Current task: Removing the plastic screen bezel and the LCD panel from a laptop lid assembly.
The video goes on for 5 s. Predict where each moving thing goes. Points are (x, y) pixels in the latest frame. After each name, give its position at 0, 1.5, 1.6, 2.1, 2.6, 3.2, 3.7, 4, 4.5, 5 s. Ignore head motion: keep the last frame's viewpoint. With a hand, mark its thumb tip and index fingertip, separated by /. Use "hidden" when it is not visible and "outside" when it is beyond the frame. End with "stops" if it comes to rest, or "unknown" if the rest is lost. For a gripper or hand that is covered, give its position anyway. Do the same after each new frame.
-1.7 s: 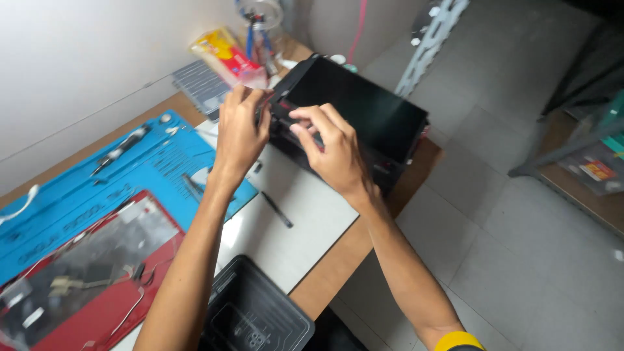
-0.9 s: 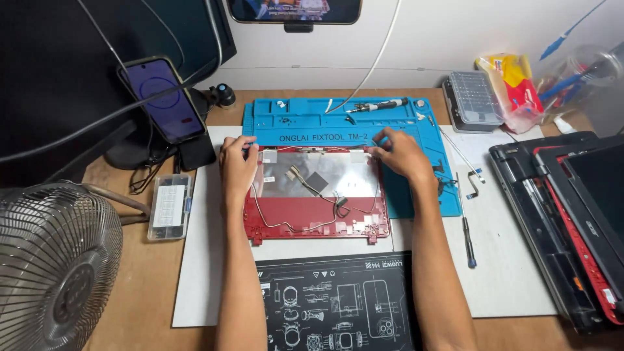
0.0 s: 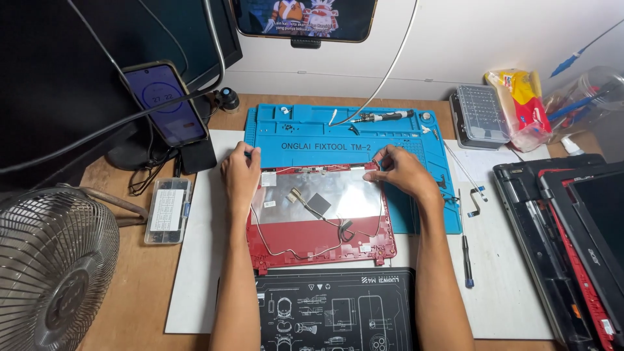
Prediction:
red laptop lid cover with wires: (320, 215) (320, 217) (320, 217) (319, 219) (316, 214) (305, 198) (308, 201) (309, 201) (313, 201) (316, 203)
left hand: (255, 150)/(255, 157) (299, 180)/(303, 168) (299, 182)/(303, 166) (277, 180)/(250, 152) (302, 168)/(297, 168) (300, 151)/(298, 148) (298, 162)/(307, 150) (303, 162)/(308, 149) (311, 159)/(312, 150) (313, 161)/(313, 155)
right hand: (366, 180)/(377, 164) (359, 184)/(359, 174) (355, 184)/(358, 166) (369, 156)/(379, 161) (366, 166)/(369, 162) (371, 146)/(380, 135) (353, 176)/(350, 167) (349, 176)/(350, 172) (343, 174)/(343, 168) (342, 175)/(343, 169)

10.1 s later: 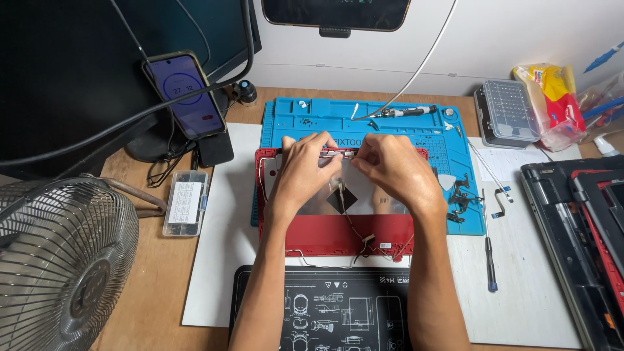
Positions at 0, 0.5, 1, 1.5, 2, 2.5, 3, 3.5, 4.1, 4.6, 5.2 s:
red laptop lid cover with wires: (338, 202) (336, 202) (326, 194) (319, 195) (323, 148) (316, 138) (306, 134) (309, 136) (300, 134) stops
white charging cable: (422, 65) (422, 65) (422, 65) (422, 65) (422, 65) (422, 65) (422, 65) (422, 65) (422, 65) (422, 65) (368, 39)
left hand: (341, 156)/(335, 155) (341, 156)/(334, 154) (330, 152)/(318, 148) (312, 153)/(299, 149) (276, 119)/(272, 121) (264, 117)/(261, 122) (251, 116)/(250, 120) (257, 116)/(254, 120) (246, 117)/(244, 120) stops
right hand: (359, 168)/(360, 167) (354, 171)/(353, 171) (355, 160)/(354, 140) (391, 166)/(403, 142) (366, 98)/(390, 39) (346, 75)/(381, 3) (328, 68)/outside (343, 69)/(402, 5) (315, 80)/(354, 1) (374, 37)/outside (392, 36)/(379, 40)

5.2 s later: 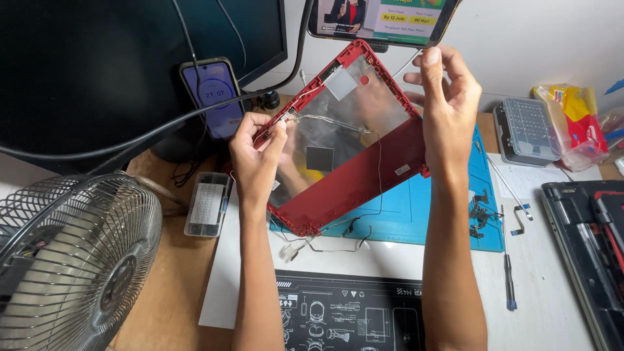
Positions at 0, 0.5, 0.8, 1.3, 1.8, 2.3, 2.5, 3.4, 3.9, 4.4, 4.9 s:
red laptop lid cover with wires: (331, 142) (331, 144) (332, 146) (335, 148) (346, 157) (350, 163) (351, 163) (361, 164) stops
white charging cable: (417, 57) (427, 56) (416, 61) (412, 56) (468, 67) (486, 53) (481, 53) (461, 55) (452, 55) (492, 42) (492, 42)
left hand: (280, 125)/(278, 127) (281, 124)/(279, 128) (284, 125)/(282, 129) (287, 126)/(283, 130) (298, 129)/(294, 135) (304, 133)/(301, 137) (306, 133)/(301, 139) (317, 133)/(312, 138) (320, 135)/(314, 139) (319, 135)/(315, 139) (323, 137)/(320, 141)
right hand: (432, 54)/(415, 56) (437, 45)/(458, 38) (418, 44)/(417, 11) (430, 68)/(410, 56) (461, 96)/(455, 65) (444, 89)/(453, 84) (442, 91)/(442, 76) unknown

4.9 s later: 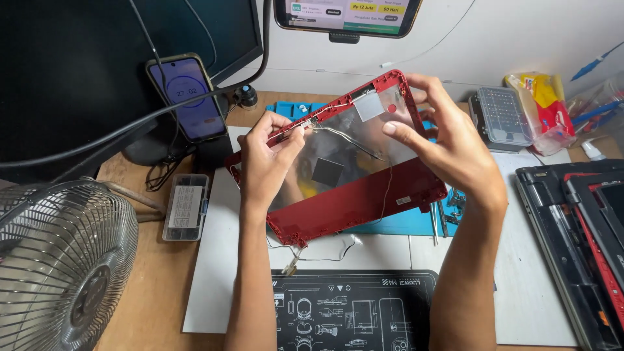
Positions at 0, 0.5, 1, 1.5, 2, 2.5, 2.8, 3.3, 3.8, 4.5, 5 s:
red laptop lid cover with wires: (339, 162) (340, 168) (338, 174) (341, 161) (334, 154) (335, 153) (335, 153) (334, 153) (335, 158) (333, 174) (320, 177)
left hand: (299, 132)/(296, 136) (321, 136)/(313, 137) (324, 139)/(326, 133) (310, 129)/(305, 132) (297, 126)/(294, 130) (298, 127)/(296, 130) (299, 127)/(296, 131) (294, 127)/(294, 134) (303, 130)/(301, 137) (326, 141)/(313, 139) (316, 138)/(311, 139)
right hand: (386, 126)/(397, 84) (356, 161)/(361, 145) (359, 149)/(362, 147) (366, 102)/(415, 43) (355, 92)/(392, 26) (360, 89)/(404, 27) (360, 89)/(399, 26) (363, 100)/(391, 65) (345, 140)/(350, 139) (356, 131)/(361, 135) (350, 136)/(356, 138)

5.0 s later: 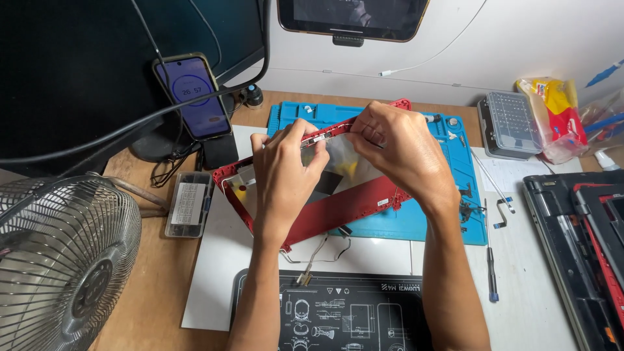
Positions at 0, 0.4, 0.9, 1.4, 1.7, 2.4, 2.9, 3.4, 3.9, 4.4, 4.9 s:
red laptop lid cover with wires: (322, 179) (321, 180) (318, 182) (311, 179) (316, 178) (335, 182) (335, 182) (333, 183) (330, 187) (340, 195) (341, 195)
left hand: (319, 141)/(314, 142) (329, 142)/(315, 142) (330, 143)/(314, 144) (320, 141)/(306, 143) (319, 138)/(312, 143) (320, 150)/(329, 139) (327, 140)/(327, 147) (324, 141)/(314, 154) (317, 142)/(320, 147) (335, 144)/(342, 140) (336, 141)/(339, 143)
right hand: (353, 139)/(359, 142) (353, 144)/(360, 147) (352, 143)/(358, 144) (345, 138)/(351, 140) (350, 134)/(364, 135) (351, 130)/(363, 134) (351, 131)/(357, 132) (346, 127)/(357, 131) (356, 130)/(360, 127) (354, 134)/(360, 131) (356, 134)/(361, 133)

